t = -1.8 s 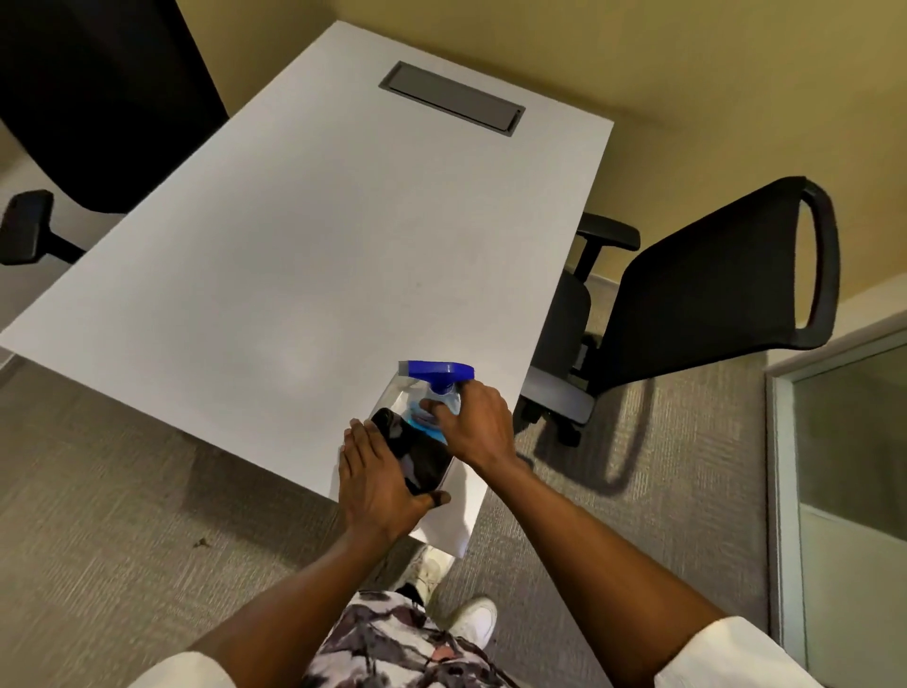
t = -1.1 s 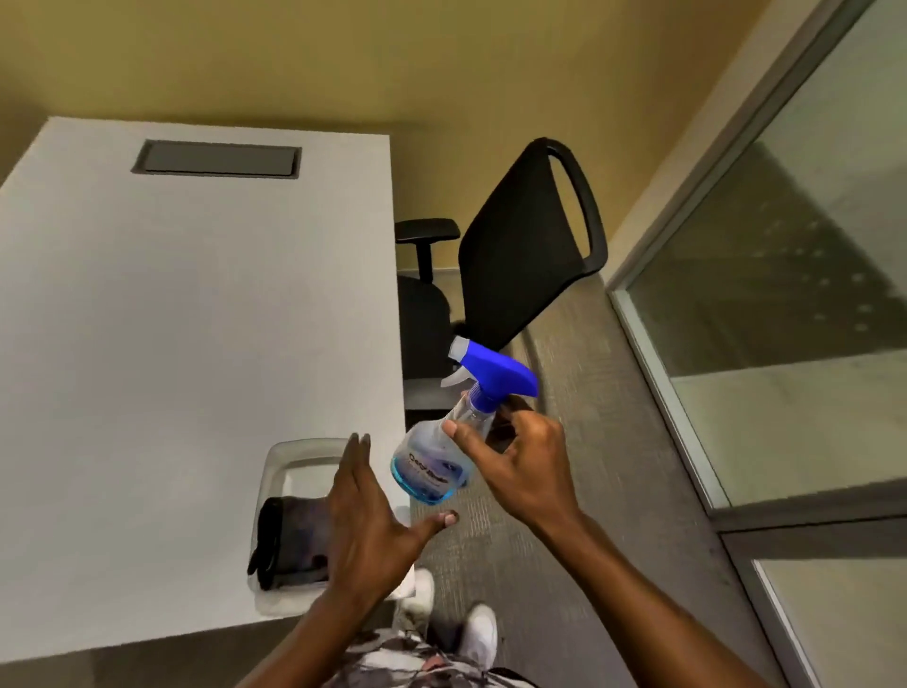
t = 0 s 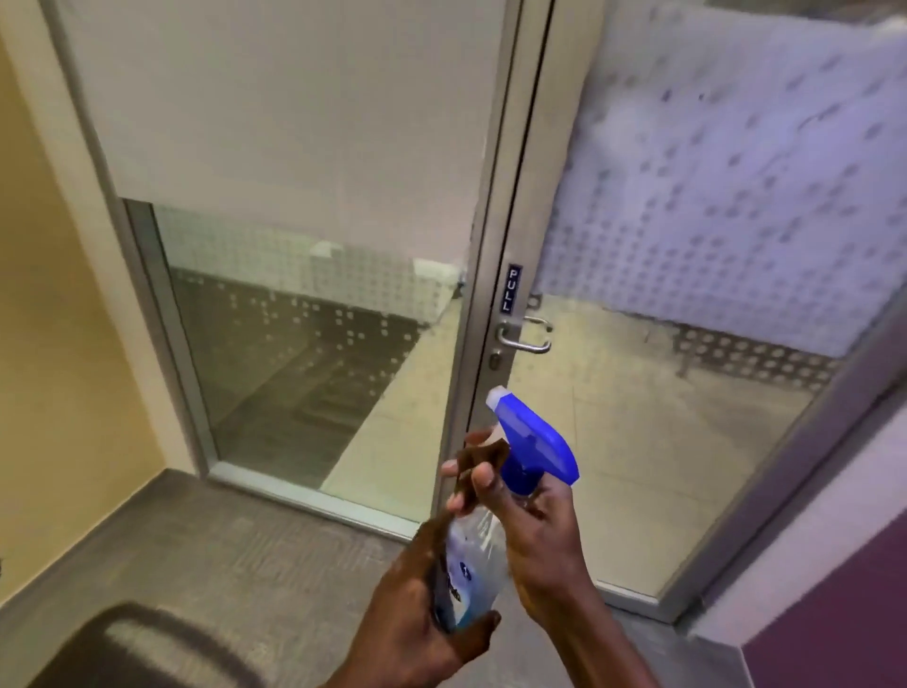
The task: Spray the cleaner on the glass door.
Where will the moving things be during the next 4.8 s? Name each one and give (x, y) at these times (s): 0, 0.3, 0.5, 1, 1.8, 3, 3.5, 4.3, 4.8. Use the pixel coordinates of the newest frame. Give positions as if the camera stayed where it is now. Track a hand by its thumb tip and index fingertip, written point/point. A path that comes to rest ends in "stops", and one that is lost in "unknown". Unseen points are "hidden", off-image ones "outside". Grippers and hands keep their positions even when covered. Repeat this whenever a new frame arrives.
clear spray bottle with blue trigger head: hidden hidden hidden (660, 278) (686, 221) (828, 242) (701, 272) (517, 331) (456, 378)

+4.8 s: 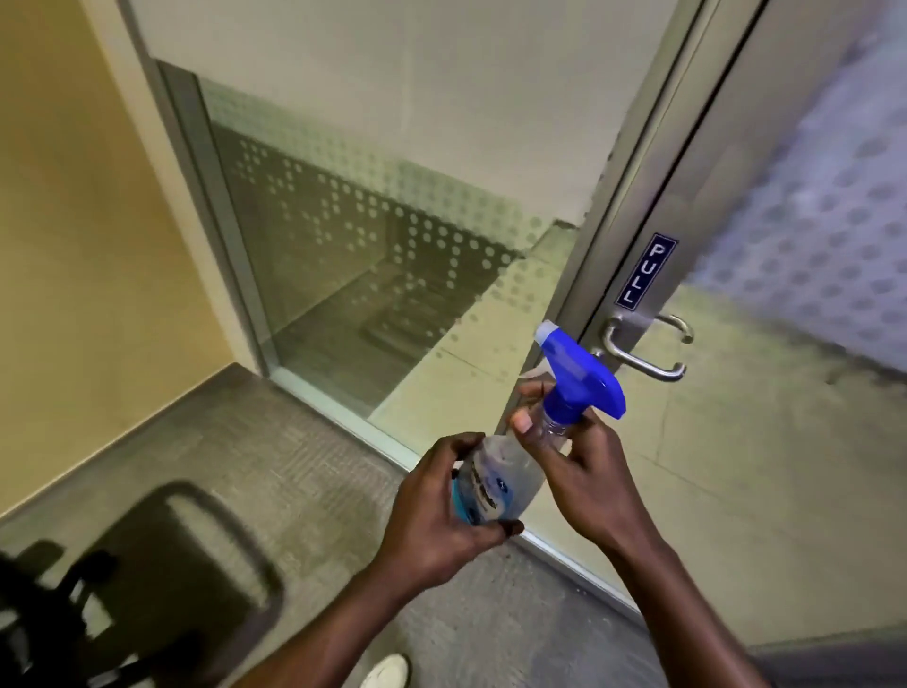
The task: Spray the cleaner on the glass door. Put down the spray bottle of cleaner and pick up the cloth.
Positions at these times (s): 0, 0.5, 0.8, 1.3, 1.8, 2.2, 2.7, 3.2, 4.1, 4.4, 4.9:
clear spray bottle with blue trigger head: (510, 461) (334, 559) (155, 670) outside outside outside outside outside stops
left hand: (522, 525)/(482, 438) (364, 640)/(276, 578) outside outside unknown
right hand: (525, 412)/(519, 400) (305, 596)/(324, 557) outside outside outside outside outside outside outside outside unknown

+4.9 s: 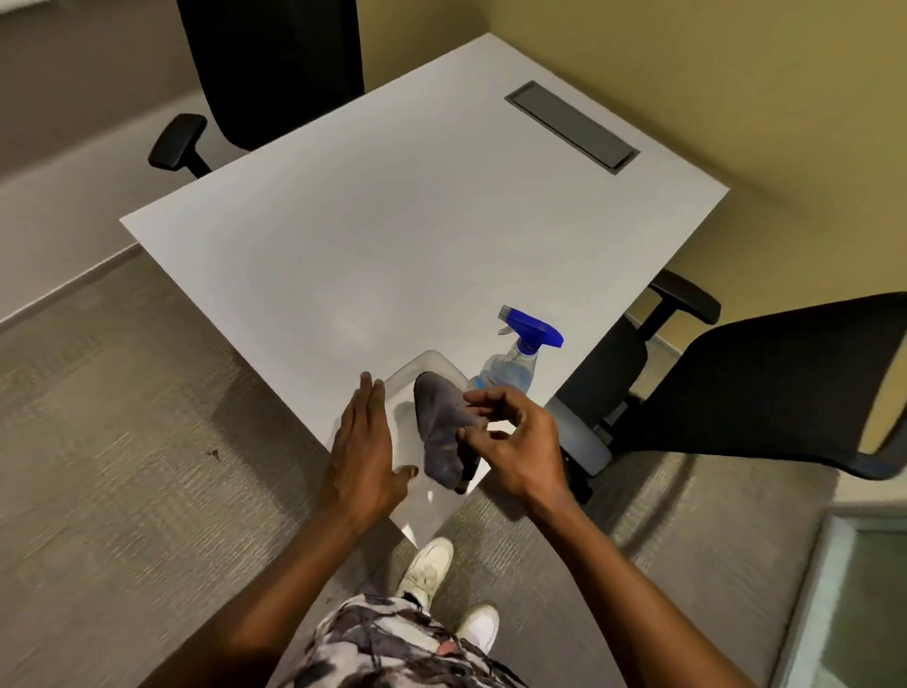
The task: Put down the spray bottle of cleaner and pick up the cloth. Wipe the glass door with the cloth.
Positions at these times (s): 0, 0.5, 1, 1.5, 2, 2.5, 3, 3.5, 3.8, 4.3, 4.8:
dark grey cleaning cloth: (446, 430) (588, 468) outside outside outside hidden hidden hidden hidden hidden hidden
left hand: (426, 462)/(376, 377) (539, 435)/(536, 411) (769, 600)/(793, 599) outside unknown
right hand: (466, 427)/(470, 399) (668, 477)/(676, 449) outside outside unknown

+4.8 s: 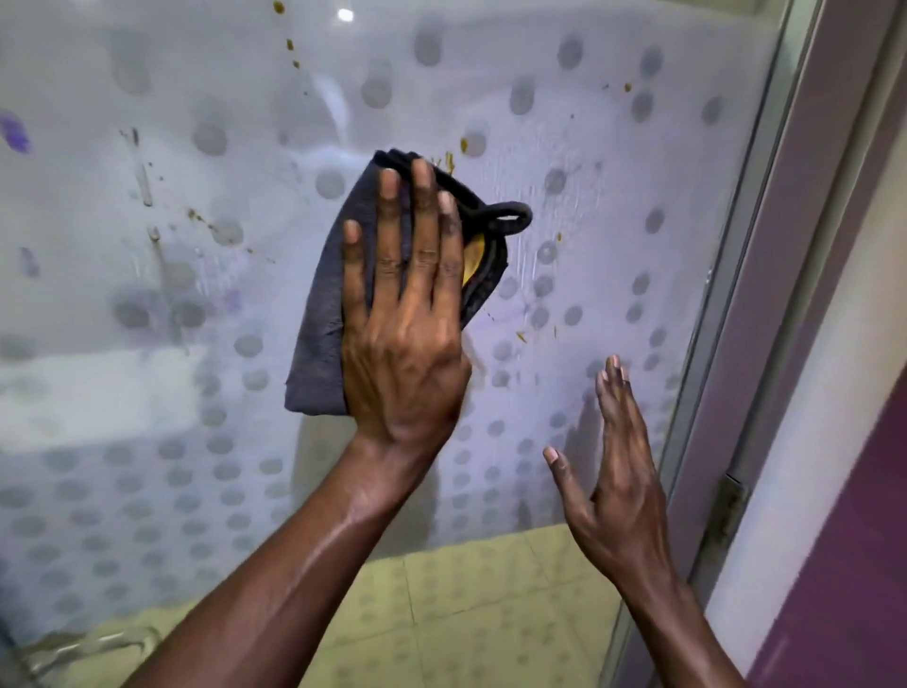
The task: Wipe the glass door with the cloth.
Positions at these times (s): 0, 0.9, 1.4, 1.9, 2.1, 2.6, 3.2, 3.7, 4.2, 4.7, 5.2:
dark grey cleaning cloth: (401, 284) (524, 395) (543, 298) (552, 272) (573, 236) (577, 231) (556, 289) (519, 286) (477, 110) (494, 296) (427, 345)
left hand: (403, 293)/(420, 194) (538, 409)/(573, 353) (535, 337)/(610, 252) (541, 293)/(614, 206) (563, 268)/(639, 180) (571, 253)/(643, 168) (539, 319)/(622, 232) (506, 318)/(577, 227) (466, 145)/(556, 39) (507, 300)/(551, 245) (417, 363)/(476, 288)
right hand: (557, 442)/(609, 377) (645, 438)/(670, 377) (639, 431)/(674, 369) (639, 426)/(675, 364) (638, 426)/(676, 364) (638, 422)/(673, 361) (629, 411)/(669, 347) (601, 419)/(642, 350) (571, 383)/(604, 311) (589, 394)/(609, 322) (547, 409)/(567, 341)

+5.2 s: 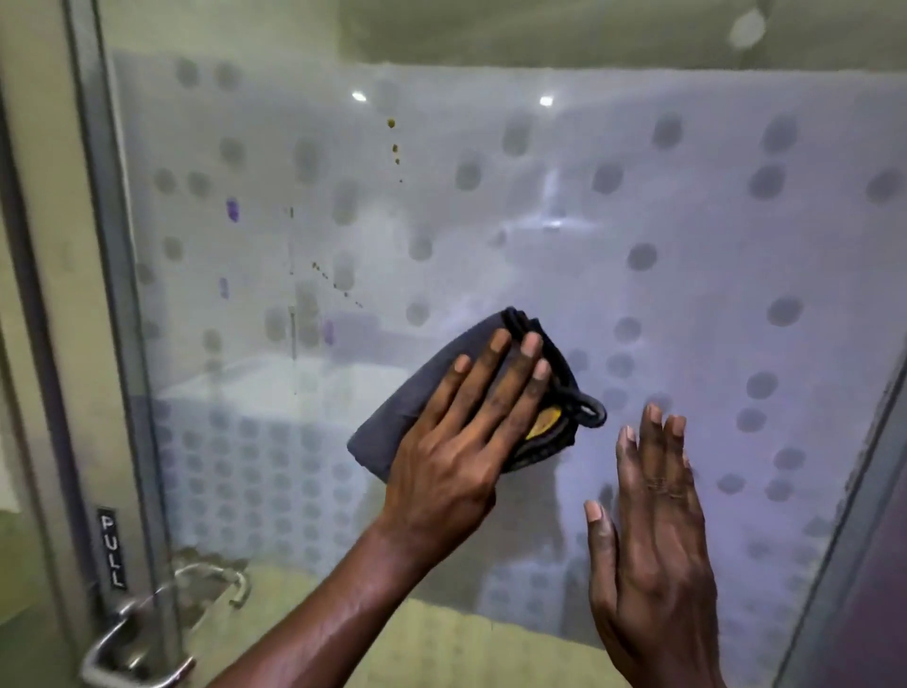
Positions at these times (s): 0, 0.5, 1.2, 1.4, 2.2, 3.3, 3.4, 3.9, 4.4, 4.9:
dark grey cleaning cloth: (469, 399) (420, 190) (369, 176) (350, 313) (304, 329) (192, 198) (203, 262) (164, 270) (257, 188) (469, 229)
left hand: (459, 414)/(526, 354) (407, 223)/(467, 126) (360, 234)/(413, 109) (342, 350)/(393, 258) (294, 353)/(344, 279) (191, 248)/(202, 147) (210, 286)/(219, 217) (173, 320)/(139, 211) (269, 222)/(237, 94) (480, 246)/(501, 126)
right hand: (601, 502)/(635, 431) (554, 489)/(593, 422) (491, 455)/(536, 381) (485, 457)/(530, 381) (447, 455)/(513, 379) (354, 504)/(405, 435) (354, 502)/(406, 434) (343, 505)/(405, 444) (395, 501)/(458, 442) (569, 489)/(648, 411)

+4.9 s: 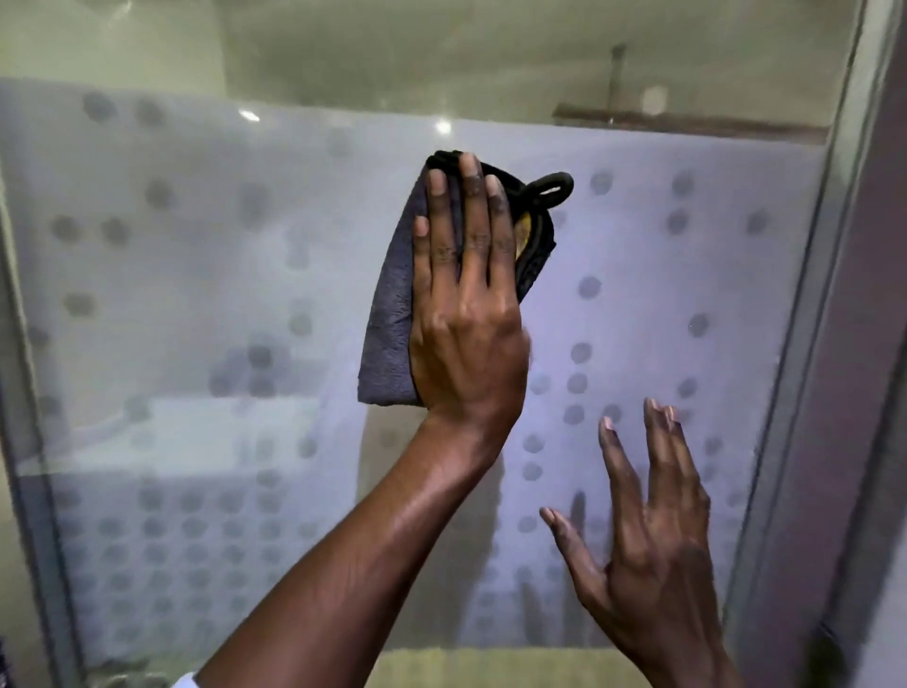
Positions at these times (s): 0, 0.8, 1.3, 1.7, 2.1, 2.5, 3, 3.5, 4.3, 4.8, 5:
dark grey cleaning cloth: (446, 272) (678, 299) (508, 248) (612, 345) (347, 383) (271, 477) (248, 486) (384, 656) (426, 608) (506, 466) (515, 589)
left hand: (456, 287)/(475, 180) (687, 311)/(735, 235) (510, 301)/(531, 161) (631, 365)/(675, 313) (331, 427)/(368, 324) (300, 531)/(259, 422) (250, 531)/(253, 434) (410, 676)/(456, 628) (430, 626)/(484, 568) (519, 479)/(559, 424) (528, 602)/(572, 548)
right hand: (555, 505)/(613, 422) (654, 518)/(698, 439) (658, 524)/(708, 441) (618, 543)/(680, 471) (575, 570)/(631, 487) (520, 588)/(559, 496) (519, 577)/(559, 495) (512, 570)/(559, 497) (559, 570)/(576, 501) (623, 564)/(656, 504) (656, 570)/(668, 511)

